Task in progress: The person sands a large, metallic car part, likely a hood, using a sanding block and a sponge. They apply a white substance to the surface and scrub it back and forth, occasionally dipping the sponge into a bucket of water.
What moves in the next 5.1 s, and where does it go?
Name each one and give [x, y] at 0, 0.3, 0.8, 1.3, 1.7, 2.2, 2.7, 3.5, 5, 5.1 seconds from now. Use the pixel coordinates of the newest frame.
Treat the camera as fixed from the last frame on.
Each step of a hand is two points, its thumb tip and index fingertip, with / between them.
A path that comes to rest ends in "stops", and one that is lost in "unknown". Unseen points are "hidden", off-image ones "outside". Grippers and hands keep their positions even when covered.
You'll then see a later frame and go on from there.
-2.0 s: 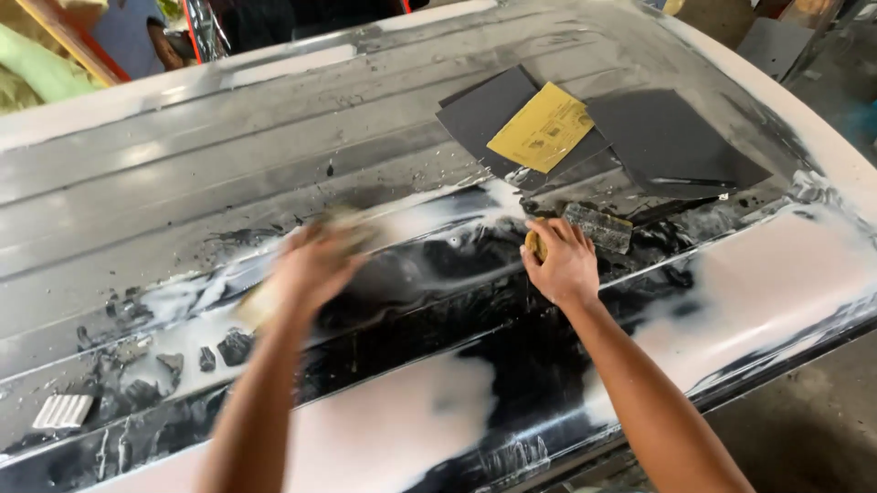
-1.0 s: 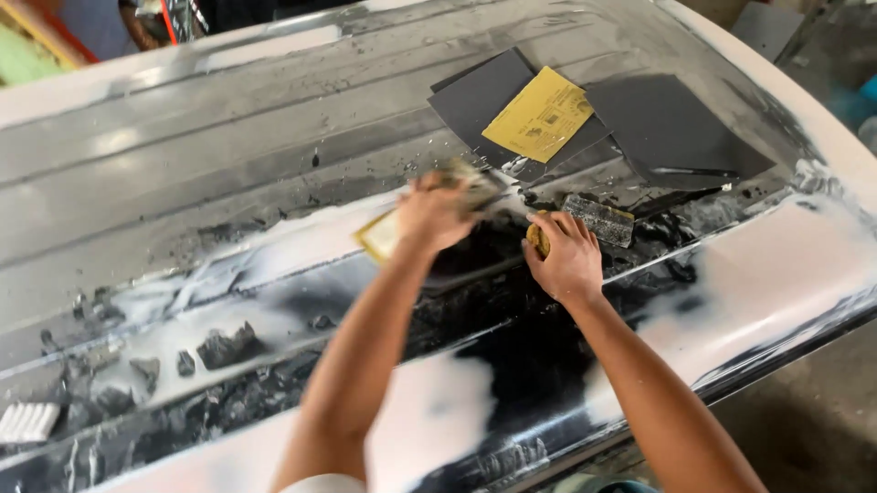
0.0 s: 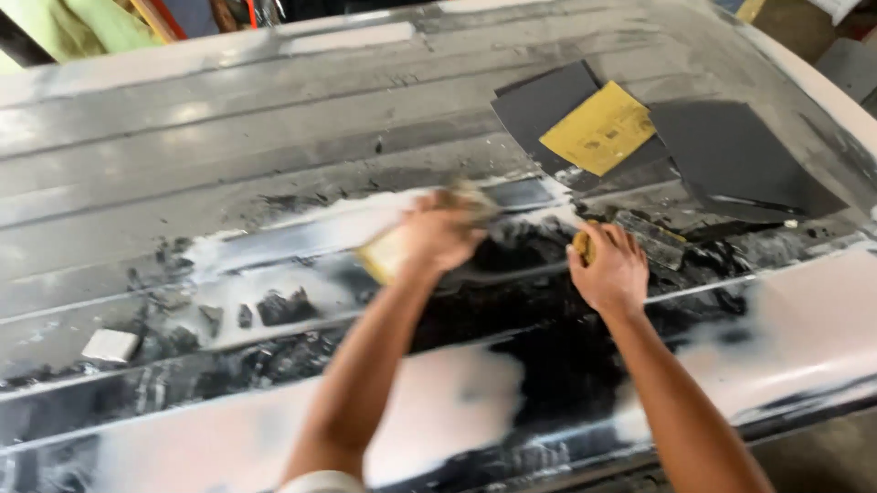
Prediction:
white sanding block with yellow sandpaper: [426, 233] [205, 288] [322, 259] [407, 241] [424, 236] [313, 261] [201, 303] [453, 240] [314, 266] [403, 252]
left hand: [474, 235]/[465, 209] [289, 267]/[266, 239] [389, 245]/[374, 215] [454, 255]/[455, 224] [467, 249]/[461, 221] [381, 259]/[370, 232] [284, 278]/[264, 245] [497, 240]/[485, 210] [381, 254]/[361, 222] [441, 258]/[428, 221]

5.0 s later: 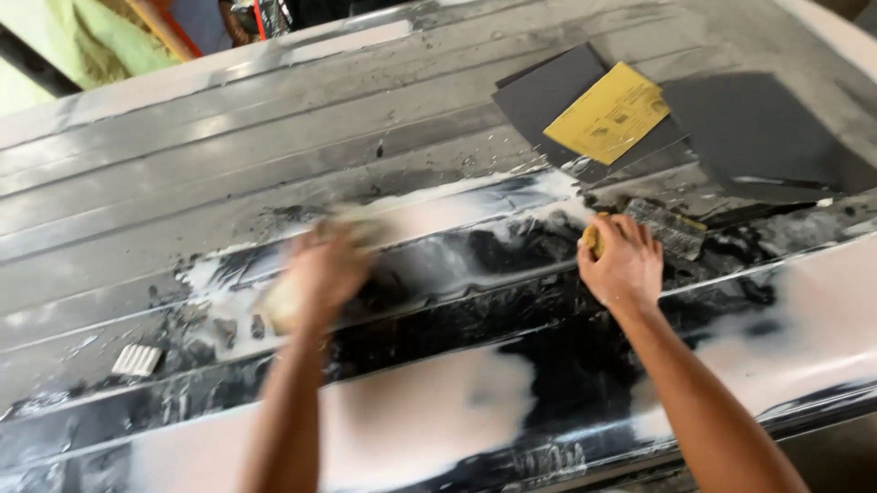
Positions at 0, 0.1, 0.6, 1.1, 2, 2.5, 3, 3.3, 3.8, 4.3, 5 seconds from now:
white sanding block with yellow sandpaper: [318, 271] [404, 253] [452, 230] [495, 221] [461, 216] [412, 226] [371, 241] [323, 263] [352, 214] [397, 206] [442, 224]
left hand: [383, 256]/[362, 225] [442, 257]/[428, 221] [493, 239]/[482, 203] [528, 236]/[527, 204] [509, 219]/[500, 203] [459, 215]/[456, 205] [415, 226]/[413, 219] [394, 244]/[374, 218] [399, 228]/[401, 197] [435, 248]/[442, 213] [468, 242]/[480, 210]

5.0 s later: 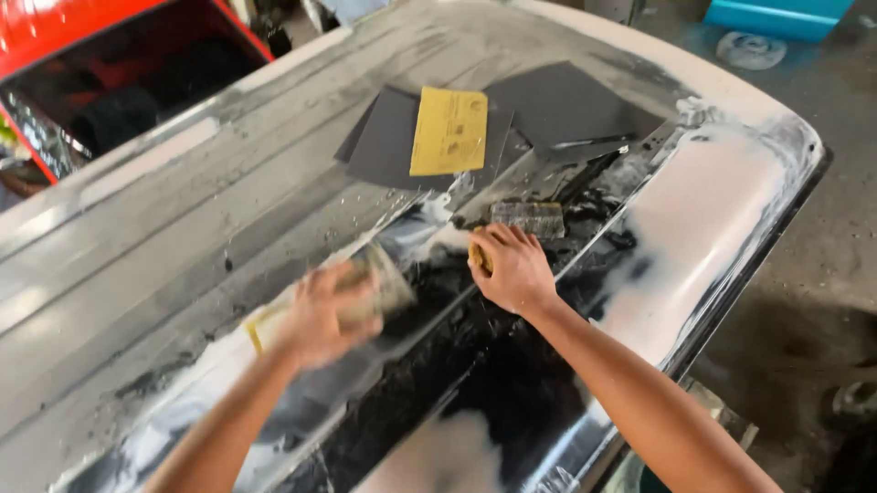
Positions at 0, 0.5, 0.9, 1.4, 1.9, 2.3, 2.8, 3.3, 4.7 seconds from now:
white sanding block with yellow sandpaper: [332, 307] [262, 364] [244, 405] [194, 435] [184, 397] [288, 364] [323, 293] [270, 352] [166, 474]
left hand: [367, 312]/[365, 275] [302, 362]/[297, 319] [281, 407]/[272, 355] [231, 427]/[218, 375] [243, 405]/[237, 359] [316, 353]/[302, 312] [371, 300]/[365, 262] [327, 330]/[310, 301] [258, 396]/[224, 371]

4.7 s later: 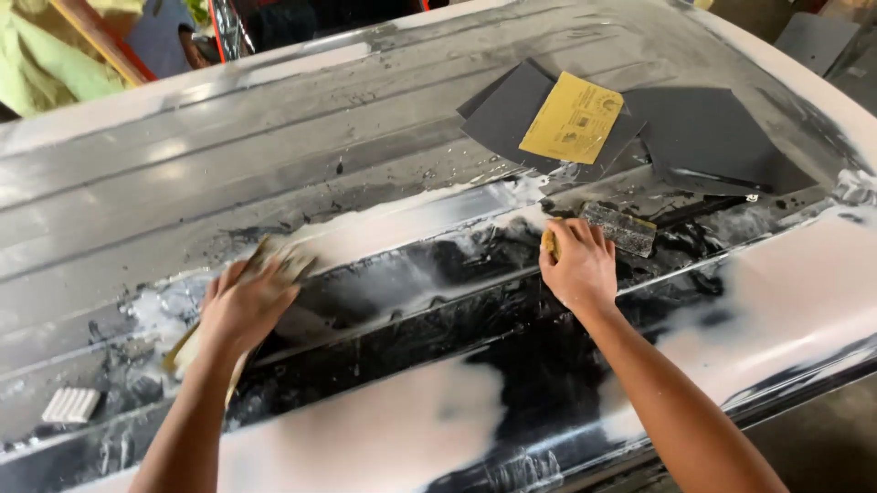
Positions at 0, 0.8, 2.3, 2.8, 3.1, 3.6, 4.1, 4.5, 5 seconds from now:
white sanding block with yellow sandpaper: [240, 315] [466, 226] [260, 302] [228, 340] [174, 398] [172, 411] stops
left hand: [323, 289]/[305, 258] [496, 234]/[489, 205] [326, 279]/[306, 252] [306, 298]/[283, 265] [241, 390]/[225, 329] [410, 240]/[356, 225] [493, 239]/[476, 206] [323, 280]/[285, 262] [529, 228]/[491, 196]

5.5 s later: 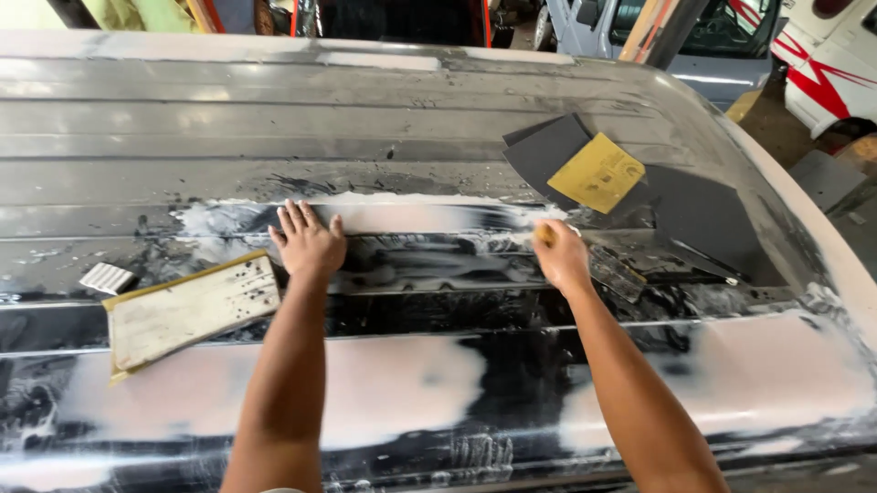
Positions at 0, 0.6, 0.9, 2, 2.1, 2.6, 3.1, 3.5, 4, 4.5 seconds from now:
yellow-brown sponge: [545, 236] [408, 165] [425, 183] [538, 303] [538, 304] [540, 302] [540, 301] [539, 299] [538, 302] [554, 264]
left hand: [339, 214]/[303, 202] [376, 206]/[343, 188] [489, 235]/[476, 210] [446, 243]/[439, 217] [407, 240]/[398, 215] [519, 245]/[496, 209] [438, 235]/[423, 210] [319, 223]/[281, 212] [455, 248]/[433, 224] [233, 341]/[210, 263]
right hand: [529, 240]/[533, 225] [398, 167]/[403, 174] [423, 167]/[425, 195] [532, 307]/[552, 278] [533, 306]/[553, 277] [532, 304]/[551, 274] [530, 308]/[544, 278] [528, 306]/[541, 277] [530, 307]/[543, 276] [537, 265]/[551, 247]

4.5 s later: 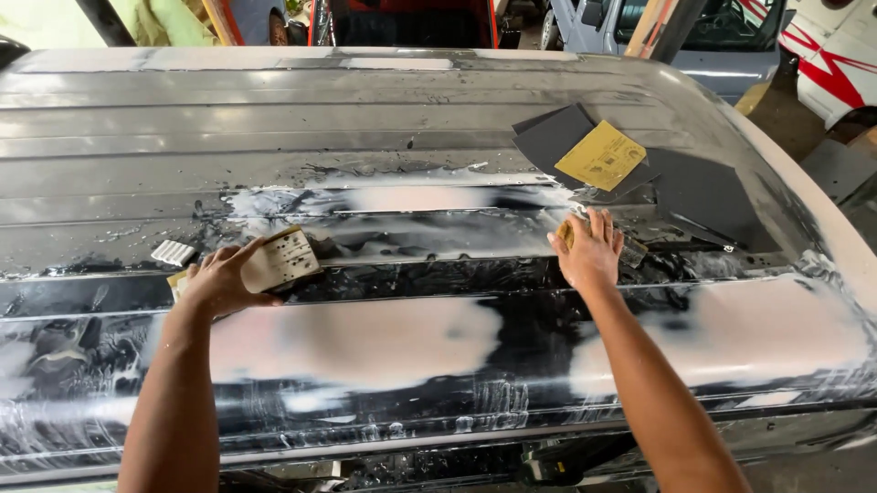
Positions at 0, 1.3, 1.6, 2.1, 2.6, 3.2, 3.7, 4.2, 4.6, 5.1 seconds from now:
white sanding block with yellow sandpaper: [247, 271] [438, 281] [483, 206] [425, 214] [429, 217] [451, 180] [447, 180] [432, 181] [396, 215] [413, 214]
left hand: [284, 306]/[262, 240] [417, 270]/[420, 284] [295, 196]/[280, 185] [292, 199]/[273, 186] [291, 199]/[273, 185] [289, 200]/[273, 187] [289, 201]/[273, 187] [289, 199]/[273, 186] [290, 202]/[274, 189] [293, 200]/[277, 192]
right hand: [549, 236]/[562, 221] [407, 299]/[415, 257] [438, 213]/[446, 185] [401, 220]/[400, 189] [411, 224]/[408, 193] [411, 216]/[412, 188] [408, 215]/[405, 187] [392, 212]/[387, 185] [376, 231]/[364, 207] [395, 223]/[380, 197]

